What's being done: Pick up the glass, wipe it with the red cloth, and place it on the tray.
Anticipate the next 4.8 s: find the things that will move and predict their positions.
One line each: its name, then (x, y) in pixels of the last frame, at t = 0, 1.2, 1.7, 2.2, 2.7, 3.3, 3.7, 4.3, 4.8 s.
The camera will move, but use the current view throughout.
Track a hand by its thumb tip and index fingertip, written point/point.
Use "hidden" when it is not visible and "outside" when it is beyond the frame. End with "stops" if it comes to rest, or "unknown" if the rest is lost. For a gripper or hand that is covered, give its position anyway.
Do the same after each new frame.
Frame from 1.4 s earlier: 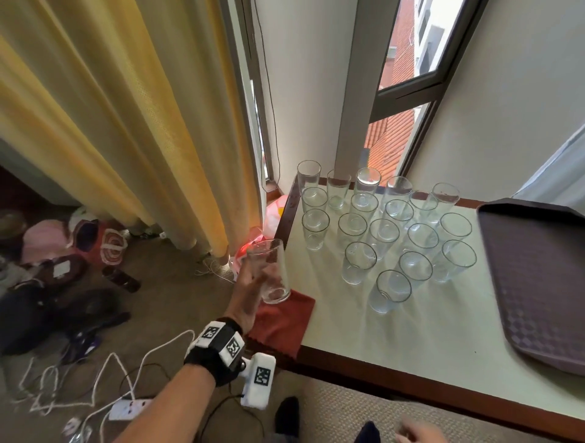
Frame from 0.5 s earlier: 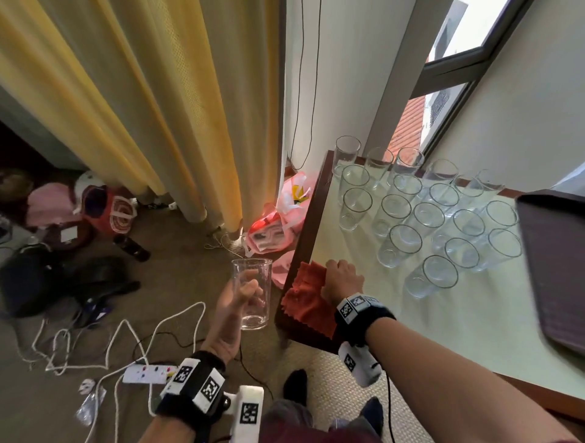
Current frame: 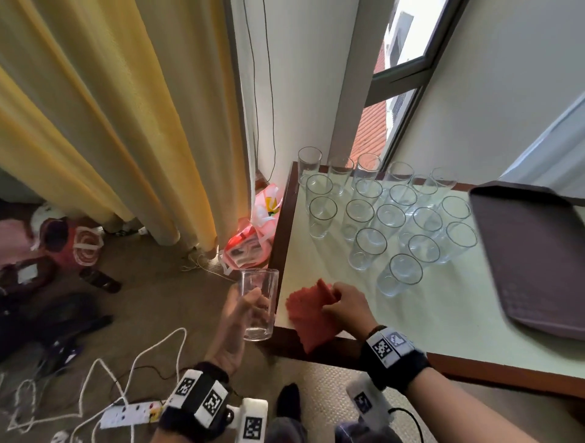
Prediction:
clear drinking glass: (259, 304) (512, 232) (482, 205) (496, 207) (511, 208) (497, 199) (510, 197) (504, 193) (505, 188)
red cloth: (313, 314) (552, 230) (529, 217) (540, 205) (550, 199) (527, 203) (544, 196) (542, 193) (562, 184)
left hand: (263, 295)/(260, 282) (550, 211)/(503, 192) (501, 178)/(474, 169) (520, 175)/(490, 160) (542, 175)/(494, 152) (511, 157)/(488, 140) (538, 160)/(490, 137) (535, 158)/(487, 137) (538, 158)/(482, 137)
right hand: (328, 309)/(332, 305) (540, 222)/(556, 176) (517, 205)/(542, 153) (538, 186)/(553, 141) (547, 178)/(557, 133) (530, 188)/(537, 140) (544, 175)/(553, 128) (543, 175)/(560, 126) (555, 168)/(578, 110)

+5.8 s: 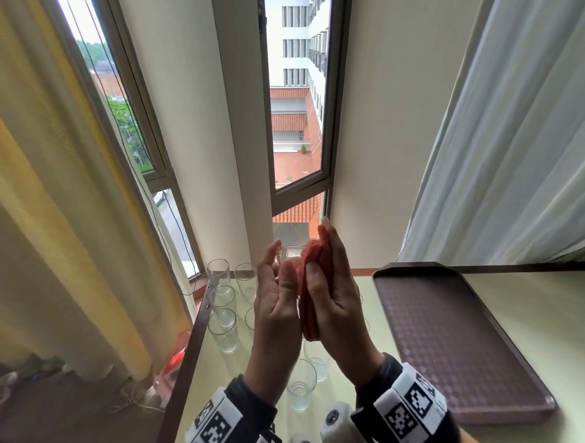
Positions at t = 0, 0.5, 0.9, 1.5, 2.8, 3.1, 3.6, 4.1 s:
clear drinking glass: (295, 288) (290, 290) (288, 295) (293, 301) (299, 318) (306, 317) (304, 307) (299, 324)
red cloth: (313, 285) (306, 285) (305, 288) (309, 304) (321, 303) (327, 302) (327, 346) (344, 316)
left hand: (293, 262)/(285, 238) (287, 266)/(273, 241) (283, 266)/(274, 244) (297, 269)/(286, 247) (310, 292)/(284, 257) (327, 302)/(301, 262) (315, 300)/(280, 255) (311, 321)/(297, 292)
right hand: (314, 268)/(326, 221) (305, 267)/(318, 221) (305, 268)/(318, 223) (314, 283)/(328, 237) (321, 279)/(321, 248) (331, 273)/(324, 250) (341, 288)/(307, 290) (332, 297)/(330, 271)

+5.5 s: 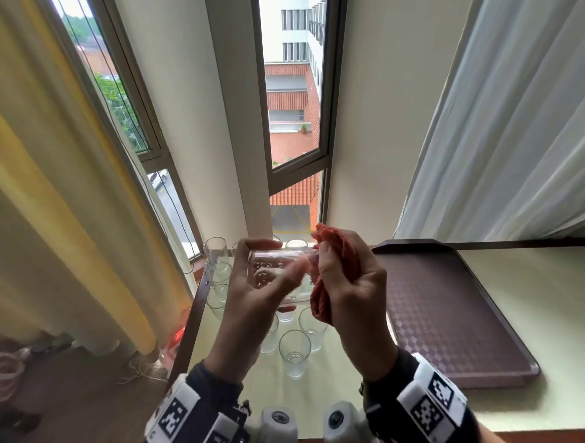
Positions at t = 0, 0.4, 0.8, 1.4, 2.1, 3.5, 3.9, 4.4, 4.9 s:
clear drinking glass: (283, 277) (289, 266) (298, 277) (305, 307) (299, 319) (303, 298) (309, 305) (283, 333) (275, 345)
red cloth: (331, 270) (323, 291) (323, 315) (331, 301) (330, 304) (334, 309) (337, 317) (367, 377) (354, 382)
left hand: (304, 276)/(283, 250) (321, 285)/(271, 235) (327, 295)/(291, 241) (341, 338)/(306, 287) (331, 335)/(307, 292) (318, 288)/(299, 274) (333, 317)/(304, 280) (297, 340)/(271, 305) (285, 349)/(262, 319)
right hand: (324, 244)/(313, 236) (333, 249)/(316, 246) (328, 273)/(314, 268) (317, 276)/(304, 251) (306, 296)/(298, 258) (334, 267)/(322, 270) (338, 275)/(327, 280) (351, 362)/(345, 362) (323, 402)/(330, 367)

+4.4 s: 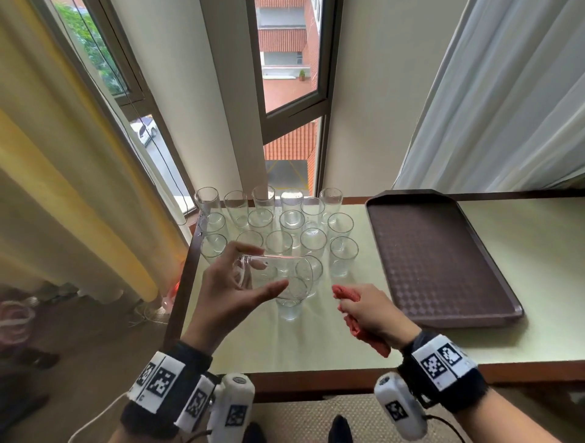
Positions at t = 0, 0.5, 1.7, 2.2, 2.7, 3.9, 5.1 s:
clear drinking glass: (274, 278) (267, 289) (330, 282) hidden hidden (383, 200) (383, 200)
red cloth: (358, 320) (346, 324) (336, 330) (336, 330) (336, 330) (336, 330) (347, 323)
left hand: (288, 284)/(263, 251) (277, 293)/(254, 265) (294, 310)/(288, 284) unknown
right hand: (344, 306)/(337, 306) (316, 341)/(323, 311) (322, 311)/(335, 280) unknown

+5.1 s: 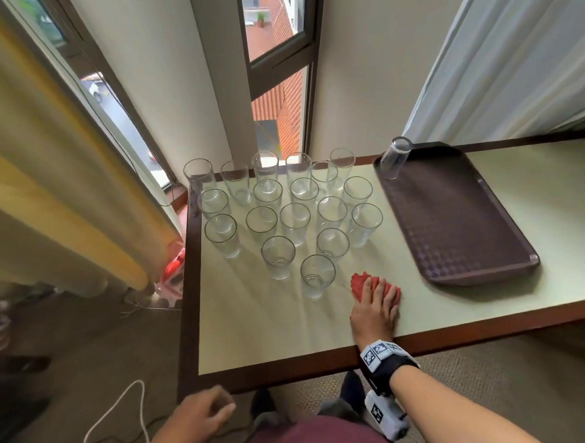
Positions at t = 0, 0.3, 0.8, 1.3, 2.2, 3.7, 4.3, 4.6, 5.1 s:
red cloth: (370, 292) (373, 290) (382, 301) (376, 283) (305, 237) (317, 255) (324, 235) (311, 263) (299, 246)
clear drinking glass: (316, 277) (316, 277) (314, 277) (326, 296) (283, 229) (291, 236) (301, 236) (278, 232) (266, 224)

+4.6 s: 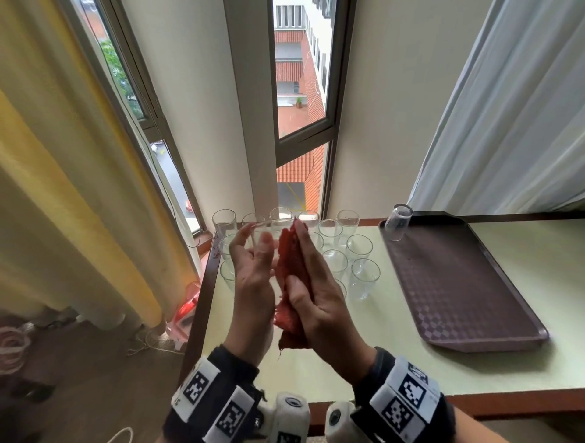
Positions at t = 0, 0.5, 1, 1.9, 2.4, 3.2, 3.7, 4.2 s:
red cloth: (292, 288) (284, 274) (287, 255) (293, 253) (303, 262) (321, 291) (343, 314) (332, 284)
clear drinking glass: (271, 263) (262, 255) (269, 257) (279, 261) (285, 262) (302, 279) (319, 280) (298, 292)
left hand: (269, 229)/(264, 221) (264, 226)/(254, 210) (268, 226)/(257, 209) (275, 229)/(270, 216) (295, 226)/(281, 213) (314, 256)/(291, 231) (321, 276)/(287, 226) (295, 254)/(299, 265)
right hand: (289, 277)/(298, 220) (281, 258)/(287, 208) (284, 228)/(287, 185) (293, 223)/(294, 188) (300, 235)/(308, 197) (325, 255)/(315, 233) (338, 266)/(305, 270) (318, 265)/(316, 263)

